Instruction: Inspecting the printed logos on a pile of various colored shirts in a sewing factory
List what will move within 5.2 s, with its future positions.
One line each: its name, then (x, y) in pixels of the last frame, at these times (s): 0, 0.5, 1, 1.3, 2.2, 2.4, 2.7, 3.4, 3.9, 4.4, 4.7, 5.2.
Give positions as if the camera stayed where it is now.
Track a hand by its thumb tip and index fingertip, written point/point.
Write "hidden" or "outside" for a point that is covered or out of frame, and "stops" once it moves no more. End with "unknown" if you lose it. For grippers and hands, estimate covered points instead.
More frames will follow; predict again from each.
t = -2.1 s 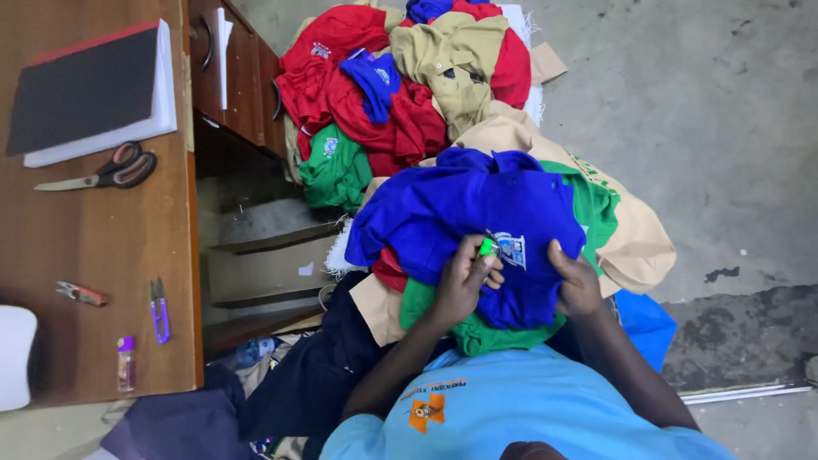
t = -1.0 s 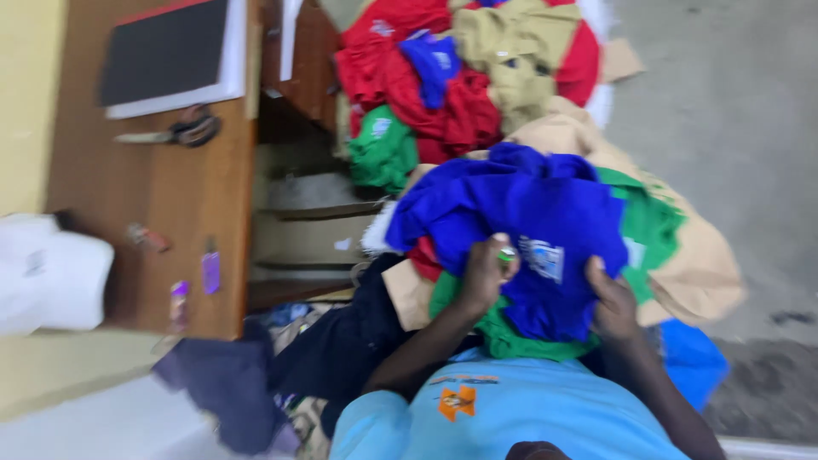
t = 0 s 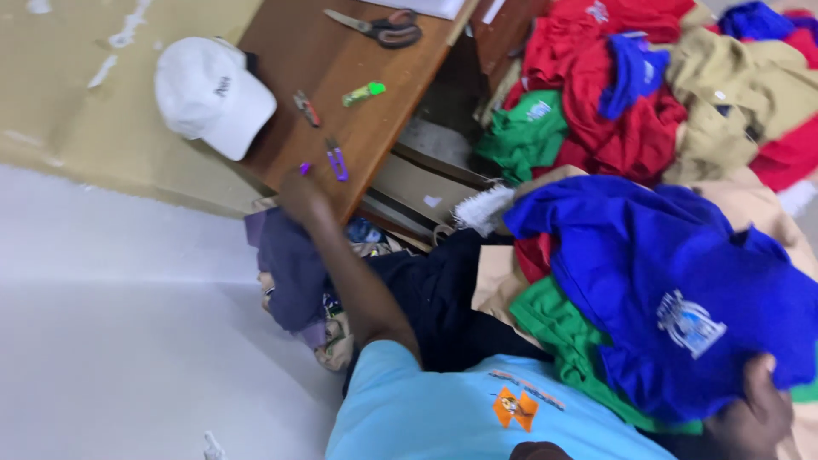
purple lighter: (303, 172) (614, 289) (666, 313) (673, 320) hidden hidden hidden hidden hidden hidden hidden hidden
royal blue polo shirt: (665, 291) (636, 284) (636, 288) (627, 281) (627, 284) (628, 285) (632, 286) (633, 286) (632, 285) (634, 285) (635, 286) (641, 285)
left hand: (311, 173)/(306, 169) (609, 290)/(610, 285) (677, 300)/(656, 330) (687, 297)/(668, 328) (707, 318)/(673, 342) (705, 328)/(670, 348) (697, 324)/(665, 345) (688, 297)/(663, 326) (695, 293)/(668, 321) (689, 289)/(662, 318) (685, 289)/(659, 317) (682, 303)/(653, 326)
right hand: (731, 374)/(760, 350) (760, 362)/(732, 331) (754, 374)/(724, 342) (729, 376)/(704, 348) (741, 374)/(711, 347) (751, 377)/(718, 346) (765, 374)/(727, 338) (758, 375)/(721, 340) (755, 373)/(714, 339) (762, 375)/(722, 340) (776, 376)/(732, 337) (790, 374)/(740, 333)

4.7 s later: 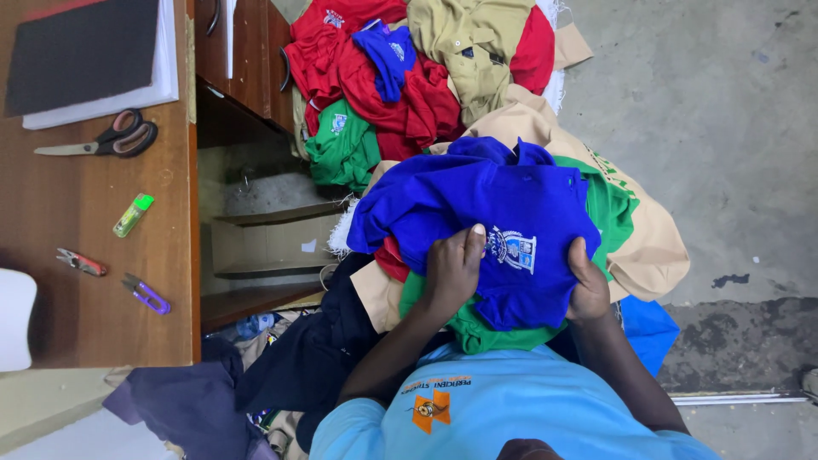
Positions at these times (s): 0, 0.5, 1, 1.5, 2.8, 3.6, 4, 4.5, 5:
purple lighter: hidden hidden (415, 191) (146, 222) (148, 246) stops
purple thread snips: (147, 295) (147, 295) (147, 295) (147, 295) hidden hidden hidden (443, 265) (513, 257)
royal blue polo shirt: (481, 222) (483, 220) (482, 245) (495, 217) (495, 217) hidden hidden hidden hidden
royal blue polo shirt with white tag: (387, 57) (387, 57) (387, 57) (387, 57) (379, 26) (491, 229) (477, 234) (485, 242) (493, 231)
left hand: (479, 225)/(482, 255) (487, 236)/(484, 263) (429, 190)/(430, 177) (159, 228)/(131, 224) (383, 38)/(393, 30) (449, 287)/(463, 266) (467, 270)/(472, 250) (470, 252)/(465, 243) (527, 259)/(520, 211)
right hand: (582, 240)/(545, 229) (587, 234)/(545, 224) (554, 265)/(532, 268) (537, 252)/(539, 217) (452, 188)/(445, 180) (574, 243)/(592, 267) (555, 253)/(592, 230) (525, 263)/(521, 228) (550, 253)/(562, 212)

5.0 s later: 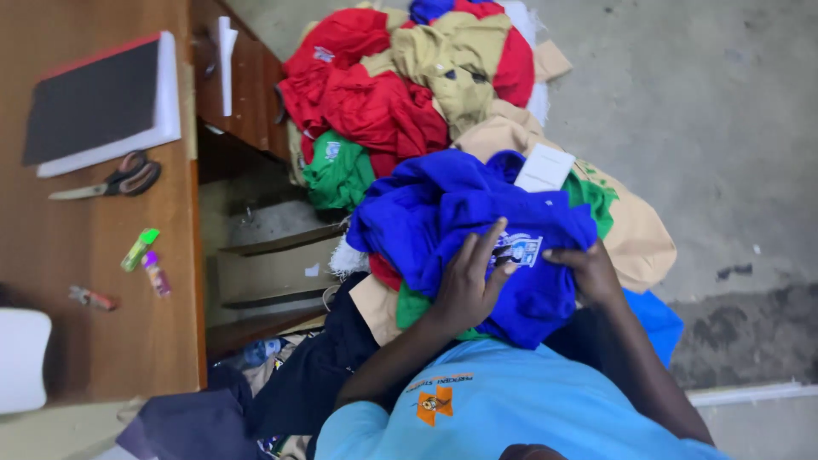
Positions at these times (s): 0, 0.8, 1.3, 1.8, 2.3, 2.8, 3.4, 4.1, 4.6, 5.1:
purple thread snips: (493, 256) (499, 273) (504, 271) (498, 270) stops
left hand: (507, 257)/(498, 213) (503, 286)/(500, 259) (507, 288)/(504, 261) (499, 282)/(497, 259) (499, 281)/(498, 260) (499, 282)/(498, 260) (500, 282)/(495, 259) (495, 283)/(500, 267) (494, 282)/(495, 261) (493, 282)/(495, 261)
right hand: (535, 253)/(544, 214) (534, 257)/(528, 225) (537, 259)/(535, 231) (537, 263)/(536, 233) (535, 265)/(537, 237) (538, 268)/(539, 235) (535, 272)/(537, 237) (532, 271)/(533, 238) (530, 290)/(529, 249) (529, 288)/(527, 247)

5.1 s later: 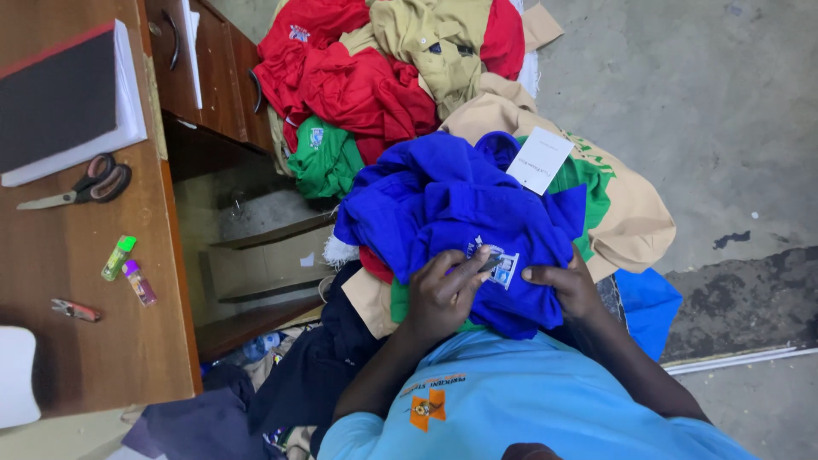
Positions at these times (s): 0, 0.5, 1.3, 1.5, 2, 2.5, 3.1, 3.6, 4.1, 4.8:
purple thread snips: (487, 263) (485, 267) (487, 265) (485, 261) (477, 266) (473, 260) (469, 264) (470, 256) (434, 257) (432, 256)
left hand: (487, 274)/(488, 251) (484, 274)/(484, 251) (486, 274)/(488, 251) (486, 271)/(487, 249) (481, 268)/(480, 248) (476, 266)/(473, 242) (473, 265)/(474, 248) (472, 263)/(468, 241) (467, 251)/(454, 247) (456, 239)/(453, 248)
right hand: (525, 275)/(521, 232) (526, 272)/(522, 229) (524, 275)/(518, 233) (523, 275)/(518, 233) (536, 273)/(517, 231) (549, 266)/(512, 232) (549, 259)/(511, 228) (550, 265)/(518, 233) (551, 235)/(533, 207) (512, 239)/(505, 239)

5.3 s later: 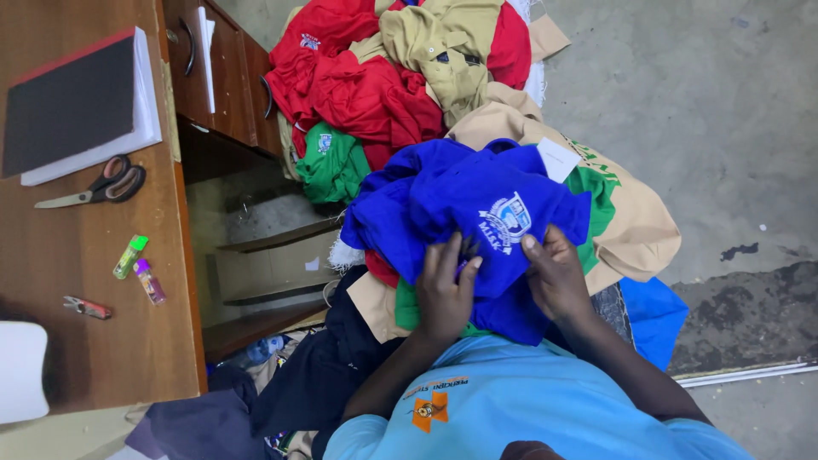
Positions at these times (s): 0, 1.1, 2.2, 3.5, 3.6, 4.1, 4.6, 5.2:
purple thread snips: (461, 256) (427, 286) (494, 268) (489, 268) (492, 274) stops
left hand: (477, 261)/(461, 236) (452, 264)/(446, 280) (496, 283)/(489, 254) (484, 282)/(486, 249) (490, 287)/(491, 255) (494, 287)/(496, 257) (498, 288)/(500, 257) (493, 284)/(495, 258)

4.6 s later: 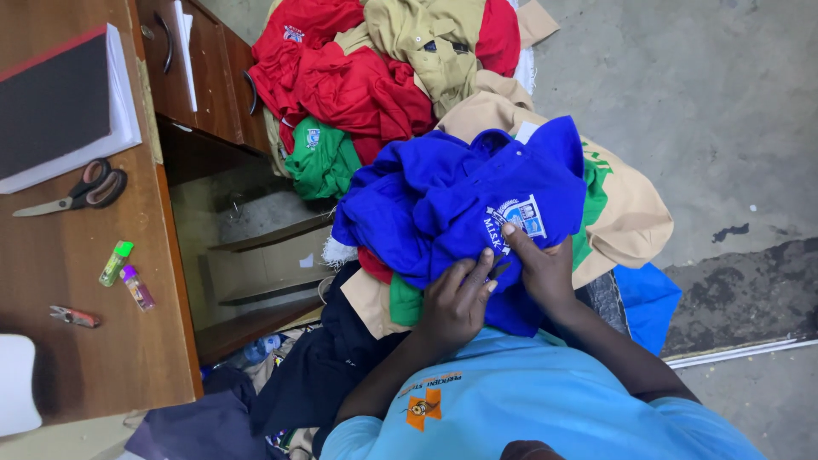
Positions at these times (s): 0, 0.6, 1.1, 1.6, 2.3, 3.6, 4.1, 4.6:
left hand: (493, 282)/(494, 250) (487, 278)/(489, 251) (488, 282)/(486, 252) stops

